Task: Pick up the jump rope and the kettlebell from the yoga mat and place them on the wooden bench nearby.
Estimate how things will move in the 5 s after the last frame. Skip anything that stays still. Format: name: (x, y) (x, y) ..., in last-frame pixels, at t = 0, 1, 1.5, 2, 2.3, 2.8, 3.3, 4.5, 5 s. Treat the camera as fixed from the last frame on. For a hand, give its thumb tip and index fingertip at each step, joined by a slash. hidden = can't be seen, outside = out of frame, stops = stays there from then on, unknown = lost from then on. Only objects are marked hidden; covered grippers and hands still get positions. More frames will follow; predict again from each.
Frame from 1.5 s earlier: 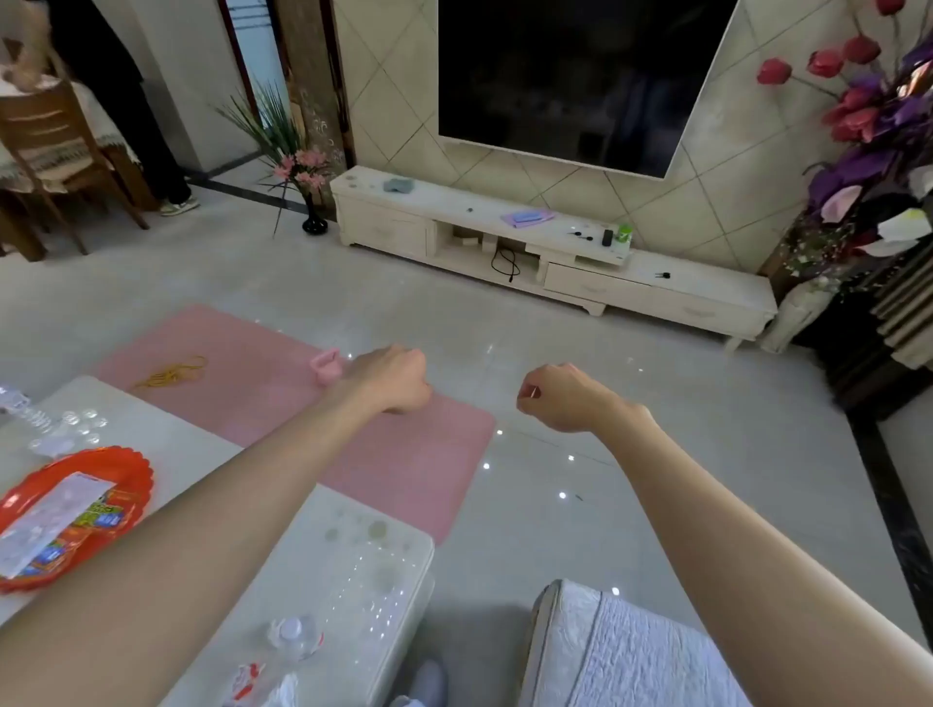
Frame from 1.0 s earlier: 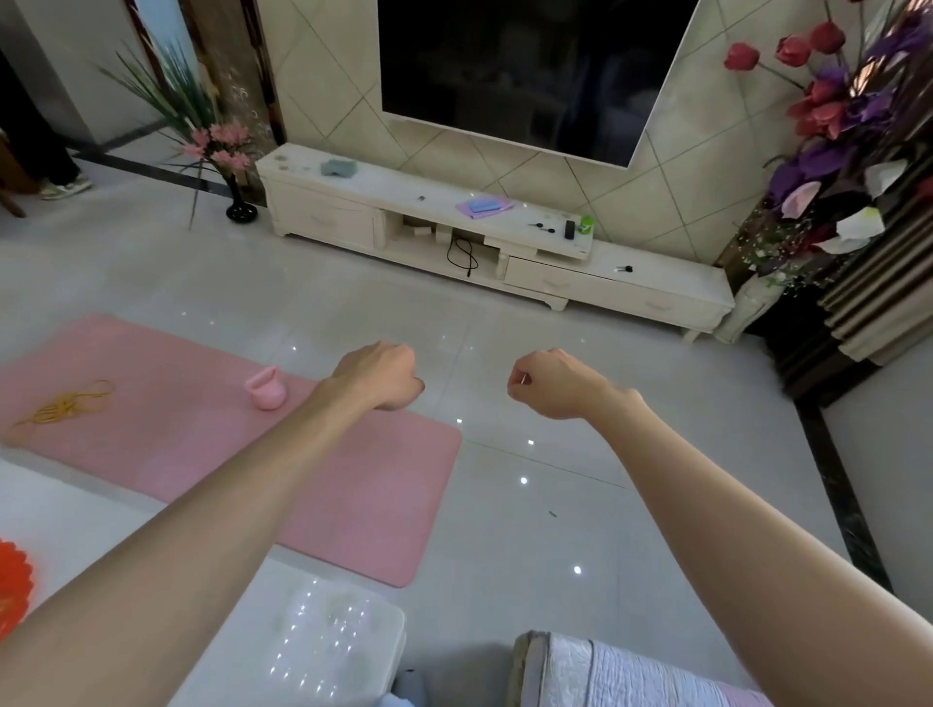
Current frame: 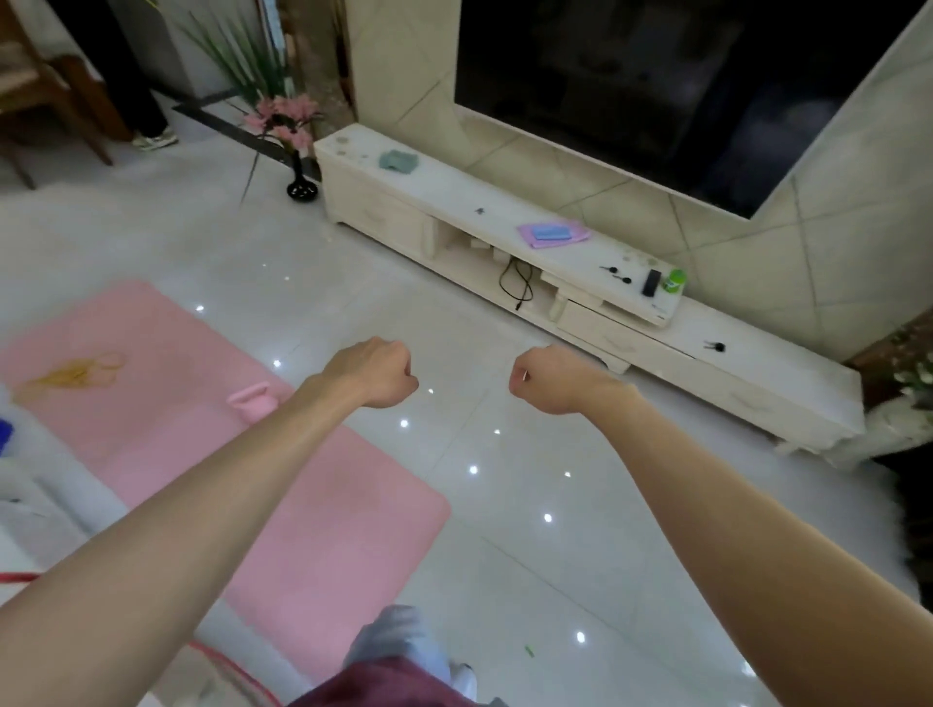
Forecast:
left hand: (403, 374)/(394, 380) (373, 226)/(366, 237) (326, 194)/(317, 206) (248, 184)/(245, 196) (186, 177)/(186, 186) (133, 179)/(146, 183) (114, 214)/(122, 229) (59, 251)/(70, 260) (126, 338)/(133, 338)
right hand: (521, 378)/(524, 388) (442, 201)/(446, 212) (377, 161)/(382, 171) (284, 146)/(288, 156) (220, 141)/(227, 149) (150, 141)/(156, 150) (100, 184)/(106, 193) (29, 244)/(37, 246) (102, 337)/(90, 346)

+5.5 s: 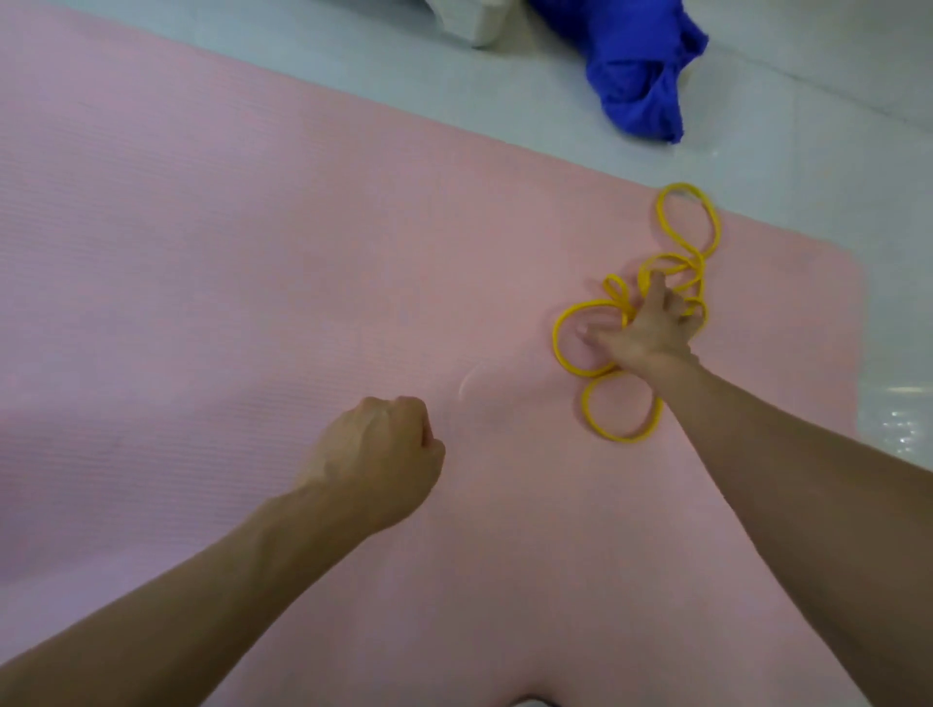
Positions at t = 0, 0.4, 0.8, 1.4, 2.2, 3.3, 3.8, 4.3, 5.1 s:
yellow jump rope: (636, 306) (579, 319) (68, 512) outside outside hidden hidden hidden hidden
left hand: (427, 425)/(420, 436) (380, 472)/(372, 485) (7, 599)/(32, 596) outside outside unknown
right hand: (578, 328)/(654, 277) (552, 328)/(582, 319) (138, 524)/(153, 476) outside (28, 524)/(29, 376) unknown

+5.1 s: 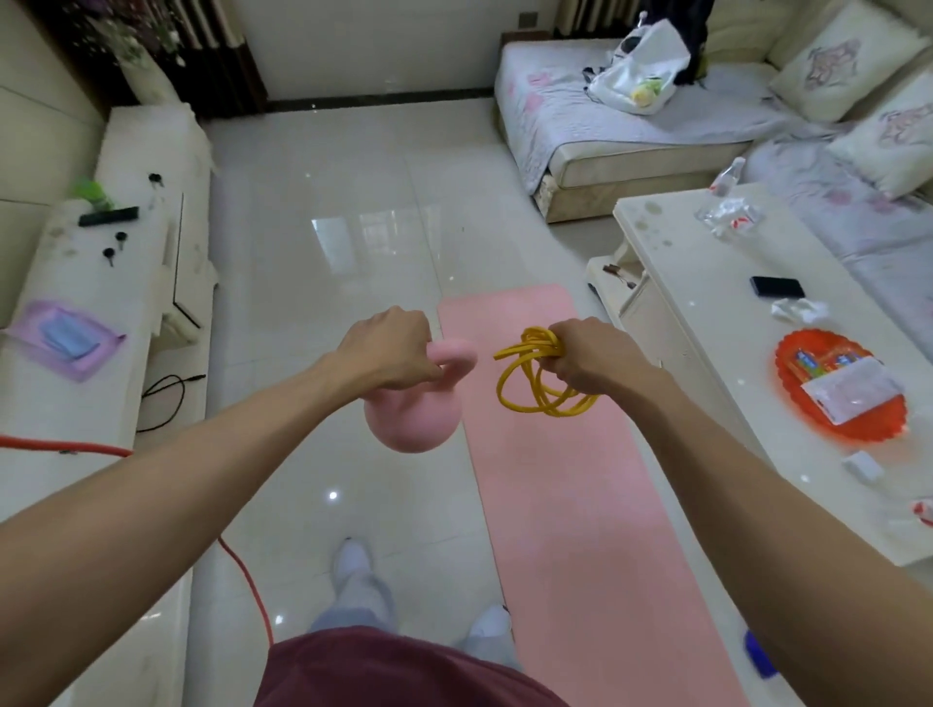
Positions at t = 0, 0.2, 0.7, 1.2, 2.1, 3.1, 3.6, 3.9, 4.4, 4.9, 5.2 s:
yellow jump rope: (536, 364) (478, 336) (412, 268) (416, 169) (401, 54) outside outside outside outside outside outside
pink kettlebell: (415, 405) (352, 370) (264, 263) (310, 175) (324, 45) outside outside outside outside outside outside
left hand: (433, 366)/(409, 365) (380, 336)/(352, 334) (308, 238)/(269, 232) (321, 159)/(301, 155) (347, 42)/(329, 42) outside outside outside outside outside outside
right hand: (545, 357)/(553, 359) (486, 330)/(495, 332) (418, 258)/(425, 262) (420, 159)/(428, 163) (402, 48)/(410, 50) outside outside outside outside outside outside

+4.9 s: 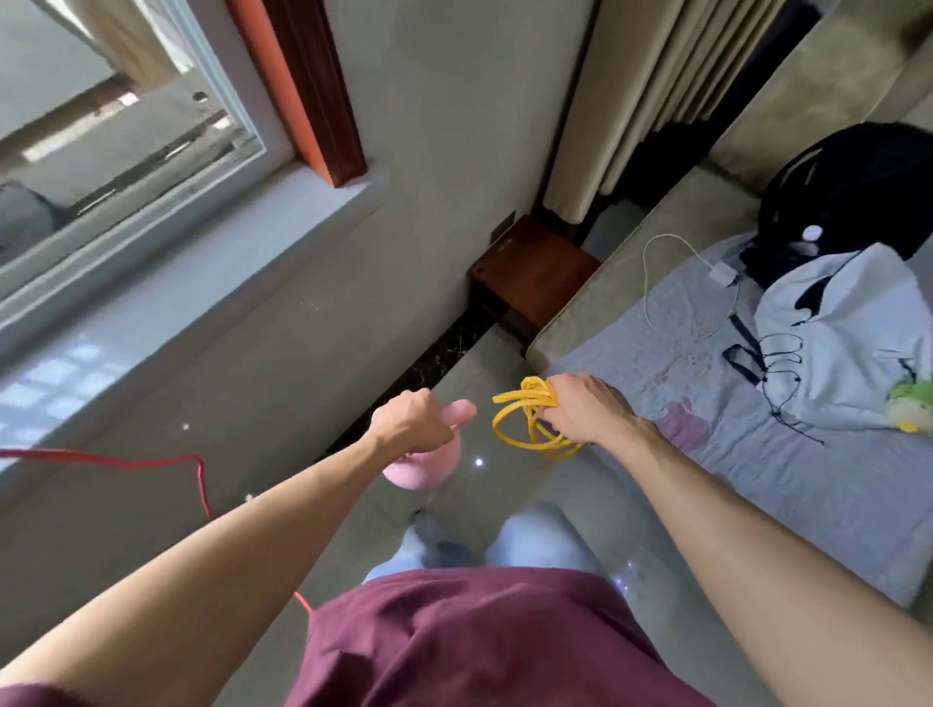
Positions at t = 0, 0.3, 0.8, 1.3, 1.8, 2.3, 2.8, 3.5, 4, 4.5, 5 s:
yellow jump rope: (529, 411) (526, 363) (538, 298) (520, 330) (491, 350) (494, 360) (494, 351) (532, 285) (531, 279) (545, 283) (545, 283)
pink kettlebell: (424, 456) (430, 394) (468, 329) (481, 348) (473, 358) (475, 355) (478, 353) (477, 361) stops
left hand: (442, 426)/(429, 422) (450, 353)/(437, 352) (484, 284)/(476, 284) (489, 328)/(484, 333) (479, 348)/(474, 354) unknown
right hand: (541, 406)/(551, 408) (535, 347)/(543, 347) (551, 269)/(556, 275) (523, 302)/(527, 313) (498, 334)/(501, 339) (499, 345)/(502, 348) (501, 335)/(503, 339) (538, 267)/(549, 269) (552, 267)/(559, 261) (609, 216)/(605, 225) (690, 178)/(689, 197)

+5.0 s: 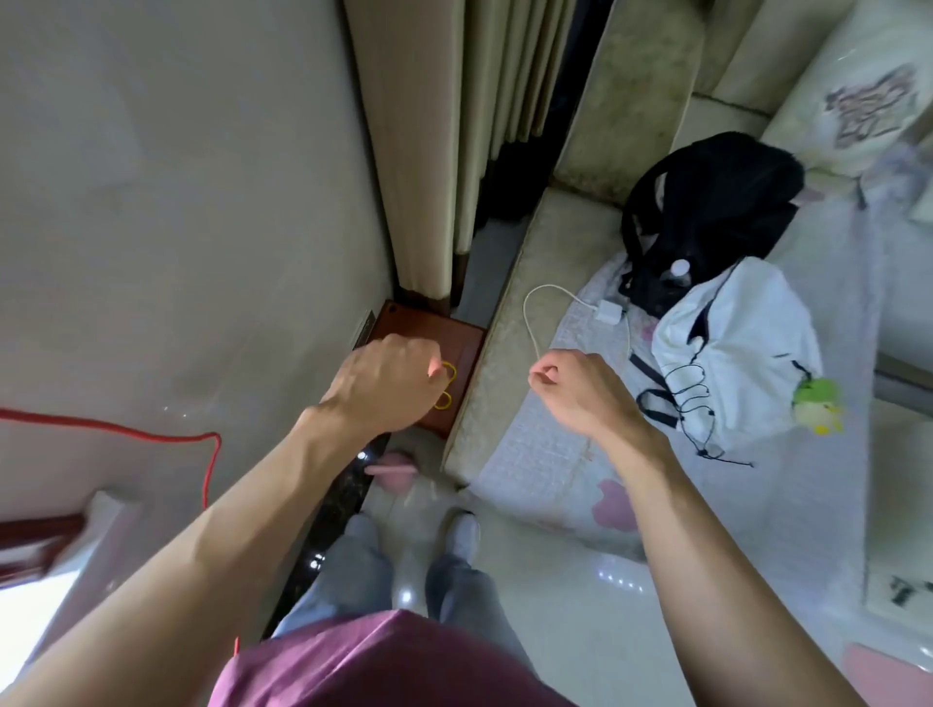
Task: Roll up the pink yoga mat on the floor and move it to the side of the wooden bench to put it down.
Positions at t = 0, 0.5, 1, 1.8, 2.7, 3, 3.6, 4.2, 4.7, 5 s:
left hand: (439, 363)/(432, 369) (425, 431)/(413, 431) (520, 615)/(504, 588) outside outside outside outside unknown
right hand: (540, 371)/(547, 381) (537, 468)/(535, 465) outside outside outside outside unknown

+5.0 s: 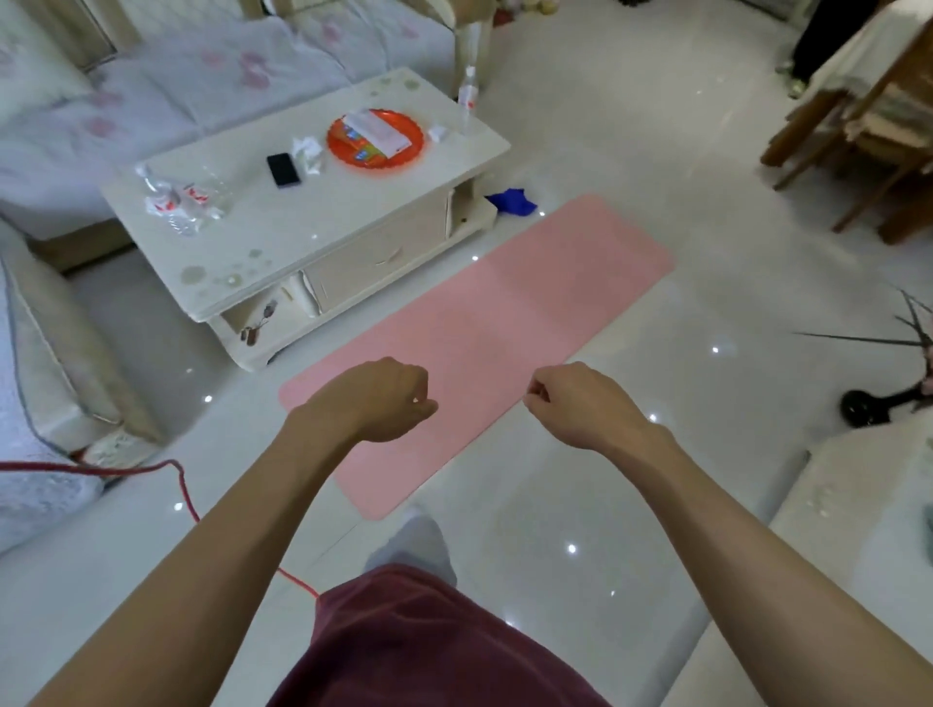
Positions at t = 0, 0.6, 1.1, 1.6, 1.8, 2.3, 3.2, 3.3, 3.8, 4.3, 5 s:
pink yoga mat: (488, 332) (488, 332) (488, 332) (488, 332) (488, 332) (488, 332) (488, 332) (447, 378) (446, 352) (490, 308) (489, 292)
left hand: (438, 394)/(421, 395) (550, 232)/(534, 242) (498, 247)/(485, 260) (458, 362)/(456, 369) (447, 407)/(447, 409) (448, 464)/(437, 452) (449, 469)/(441, 459) (448, 469)/(441, 459) (406, 442)/(405, 433) (415, 349)/(420, 351) (377, 283)/(383, 286)
right hand: (534, 389)/(538, 402) (618, 237)/(620, 251) (549, 233)/(552, 244) (504, 325)/(504, 332) (483, 374)/(478, 379) (473, 440)/(461, 436) (479, 428)/(466, 428) (484, 429)/(471, 429) (472, 387)/(470, 387) (442, 357)/(426, 351) (430, 289)/(424, 292)

